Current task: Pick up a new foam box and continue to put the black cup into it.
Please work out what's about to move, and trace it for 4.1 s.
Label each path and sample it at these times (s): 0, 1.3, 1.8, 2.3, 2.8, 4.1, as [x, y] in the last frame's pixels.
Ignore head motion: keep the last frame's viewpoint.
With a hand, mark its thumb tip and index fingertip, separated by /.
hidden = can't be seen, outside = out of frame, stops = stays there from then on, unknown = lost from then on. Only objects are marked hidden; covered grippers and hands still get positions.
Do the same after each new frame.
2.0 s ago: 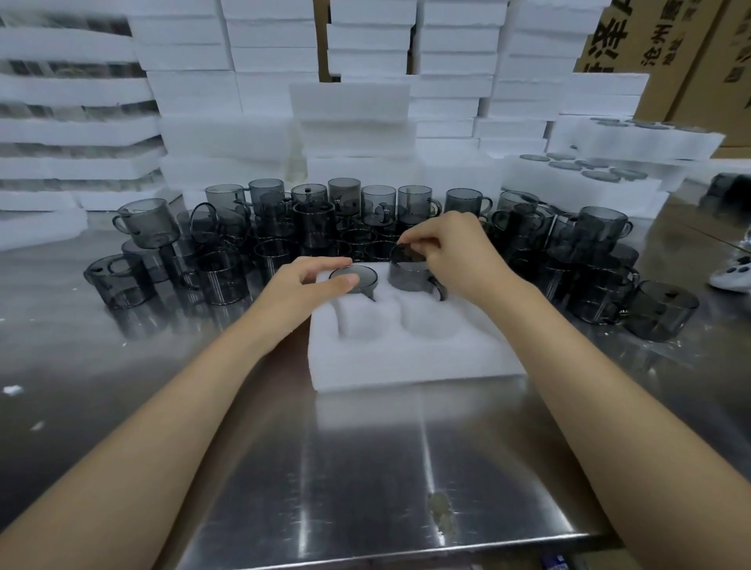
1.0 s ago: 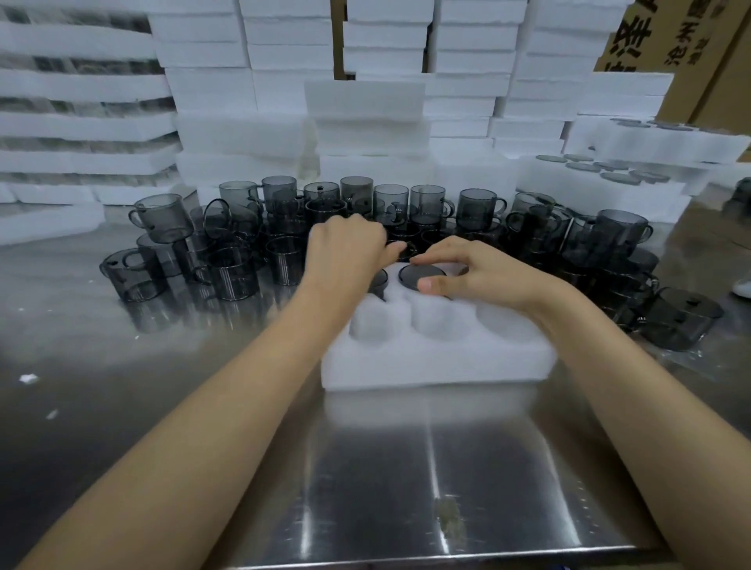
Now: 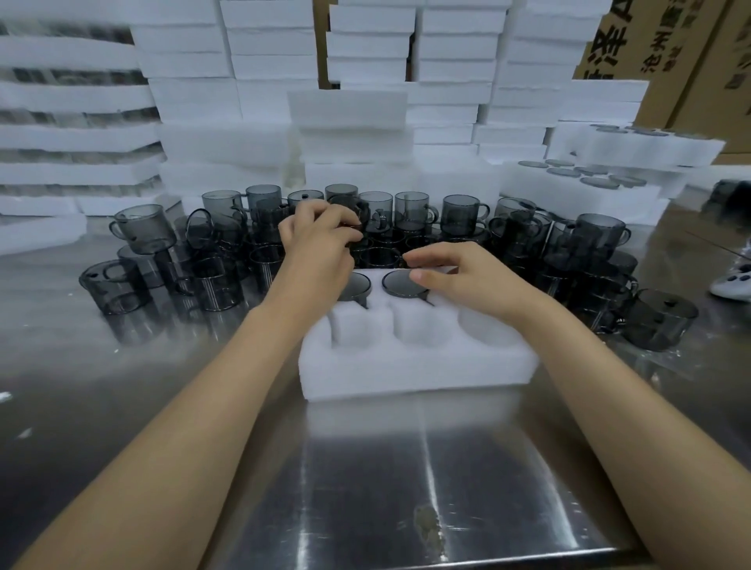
black glass cup: hidden [461, 265] [472, 269] [462, 282] stops
left hand: [337, 243]/[359, 234] [345, 243]/[376, 234] [348, 248]/[374, 246] [348, 251]/[370, 255] [347, 254]/[368, 258] [339, 251]/[347, 245]
right hand: [411, 273]/[400, 253] [468, 278]/[507, 277] [451, 270]/[447, 237] [456, 289]/[439, 268] [533, 210]/[518, 200] [358, 300]/[368, 286]

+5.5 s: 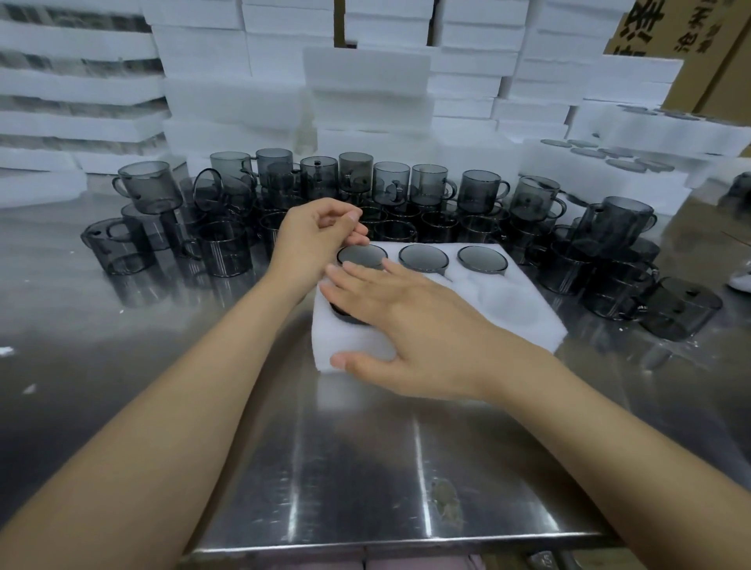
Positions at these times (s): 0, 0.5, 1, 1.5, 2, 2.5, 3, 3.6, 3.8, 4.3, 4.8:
black glass cup: [347, 306] [364, 301] stops
black glass cup: [534, 197] [534, 197] [531, 196] [531, 139] [449, 245] [444, 288] [439, 296] stops
black glass cup: hidden hidden hidden hidden hidden hidden hidden hidden hidden [549, 183] [539, 269]
right hand: [334, 349]/[318, 272] [451, 228]/[431, 204] [525, 218]/[522, 185] [508, 156]/[542, 141] [480, 268]/[473, 256] [477, 290]/[455, 262] [451, 315]/[415, 278] [603, 192]/[599, 159] [597, 208]/[594, 189] [561, 177]/[571, 164] [544, 260]/[537, 249]

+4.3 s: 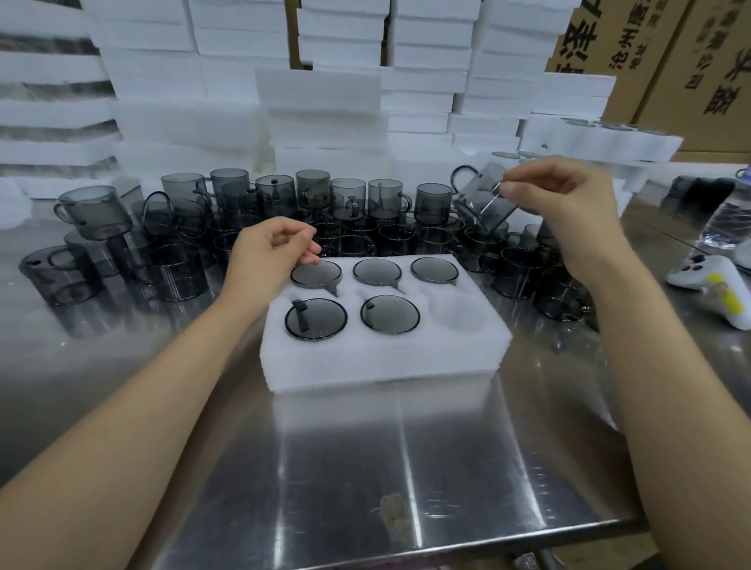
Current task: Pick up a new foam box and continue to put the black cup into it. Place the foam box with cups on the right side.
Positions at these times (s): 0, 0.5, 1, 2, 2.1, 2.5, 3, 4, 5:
white foam box: [384, 322] [384, 322] [384, 322] [384, 322] [384, 322] [381, 321] [515, 192] [542, 148] [541, 144]
black glass cup: [316, 274] [316, 274] [316, 274] [316, 274] [316, 274] [309, 269] [410, 133] [501, 120] hidden
black glass cup: [377, 271] [377, 271] [377, 271] [377, 271] [377, 271] [375, 266] [490, 127] [529, 118] hidden
black glass cup: [434, 270] [434, 270] [434, 270] [434, 270] [434, 270] [436, 263] [566, 124] [569, 118] hidden
black glass cup: [316, 319] [316, 319] [316, 319] [316, 319] [316, 319] [311, 330] [430, 188] [532, 126] hidden
black glass cup: [390, 314] [390, 314] [390, 314] [390, 314] [390, 314] [391, 324] [524, 180] [561, 124] hidden
black glass cup: [489, 195] [480, 278] [461, 293] [459, 310] [460, 310] [462, 320] [615, 172] [574, 138] hidden
left hand: [304, 231]/[315, 231] [305, 233]/[314, 232] [304, 232]/[315, 232] [289, 229]/[268, 273] [292, 238]/[262, 278] [293, 276]/[264, 298] [340, 231]/[330, 294] [370, 263]/[349, 309] [365, 255]/[354, 306]
right hand: [499, 190]/[505, 177] [482, 269]/[474, 260] [455, 288]/[427, 269] [453, 316]/[424, 289] [453, 298]/[430, 254] [462, 296]/[450, 290] [609, 151]/[609, 167] [612, 127]/[615, 148] [441, 99]/[454, 92]

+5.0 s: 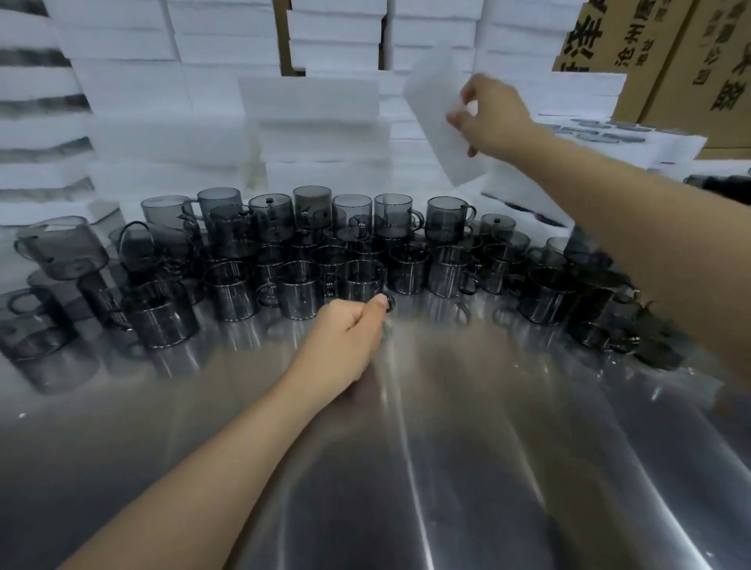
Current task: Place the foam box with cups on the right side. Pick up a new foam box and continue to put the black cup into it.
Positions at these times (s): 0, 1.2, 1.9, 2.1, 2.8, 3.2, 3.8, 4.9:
white foam box: [446, 115] [382, 403] [406, 383] [411, 385] [405, 385] [418, 387] stops
black glass cup: [352, 216] [352, 216] [340, 255] [321, 292] [325, 296] [328, 301] [321, 307] [335, 311]
black glass cup: [161, 314] [161, 314] [161, 314] [161, 314] [161, 314] [161, 314] hidden [358, 255]
left hand: [380, 288]/[369, 349] [301, 314]/[257, 326] [297, 307]/[275, 317] [278, 276]/[282, 311] [302, 263]/[292, 299] [274, 262]/[259, 289] [191, 323]/[193, 313] [350, 290]/[324, 228]
right hand: [454, 105]/[467, 97] [387, 224]/[353, 204] [354, 248]/[345, 221] [330, 293]/[311, 268] [341, 286]/[335, 289] [339, 314]/[329, 297] [325, 333]/[304, 301] [345, 275]/[375, 227]

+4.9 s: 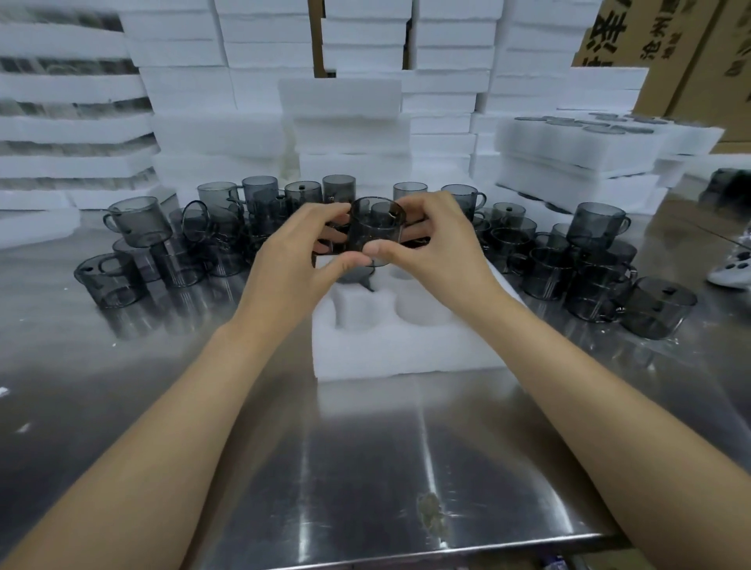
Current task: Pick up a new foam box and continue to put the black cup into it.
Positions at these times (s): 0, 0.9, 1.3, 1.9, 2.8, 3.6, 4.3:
black glass cup: [375, 228] [405, 247] [407, 247] [412, 258] [412, 266] stops
black glass cup: [410, 193] [410, 193] [410, 193] [410, 193] [410, 193] [406, 202] [475, 221]
left hand: [367, 252]/[348, 203] [294, 232]/[312, 217] [288, 246]/[308, 236] [289, 256]/[310, 247] [303, 256]/[314, 244] [322, 247]/[341, 252] [314, 246]/[337, 254]
right hand: [363, 240]/[390, 203] [383, 239]/[405, 209] [384, 241]/[417, 204] [390, 241]/[401, 248] [412, 275]/[415, 260] [415, 207]/[399, 184] [482, 204]/[481, 213]

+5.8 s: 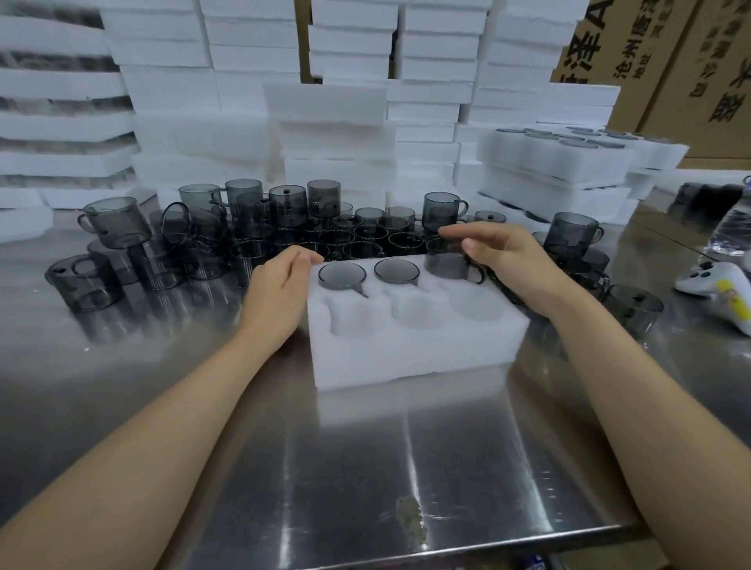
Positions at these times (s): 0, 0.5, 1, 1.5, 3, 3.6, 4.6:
black glass cup: [441, 210] [441, 210] [441, 210] [441, 210] [350, 299] [353, 309] [352, 314]
left hand: [297, 253]/[322, 261] [298, 253]/[323, 262] [299, 253]/[322, 260] [300, 250]/[323, 264] [316, 264]/[329, 261] stops
right hand: [463, 242]/[442, 232] [454, 265]/[441, 251] [454, 264]/[439, 252] [451, 192]/[442, 178] [351, 309]/[373, 306] [350, 316]/[335, 280] [554, 232]/[563, 206]

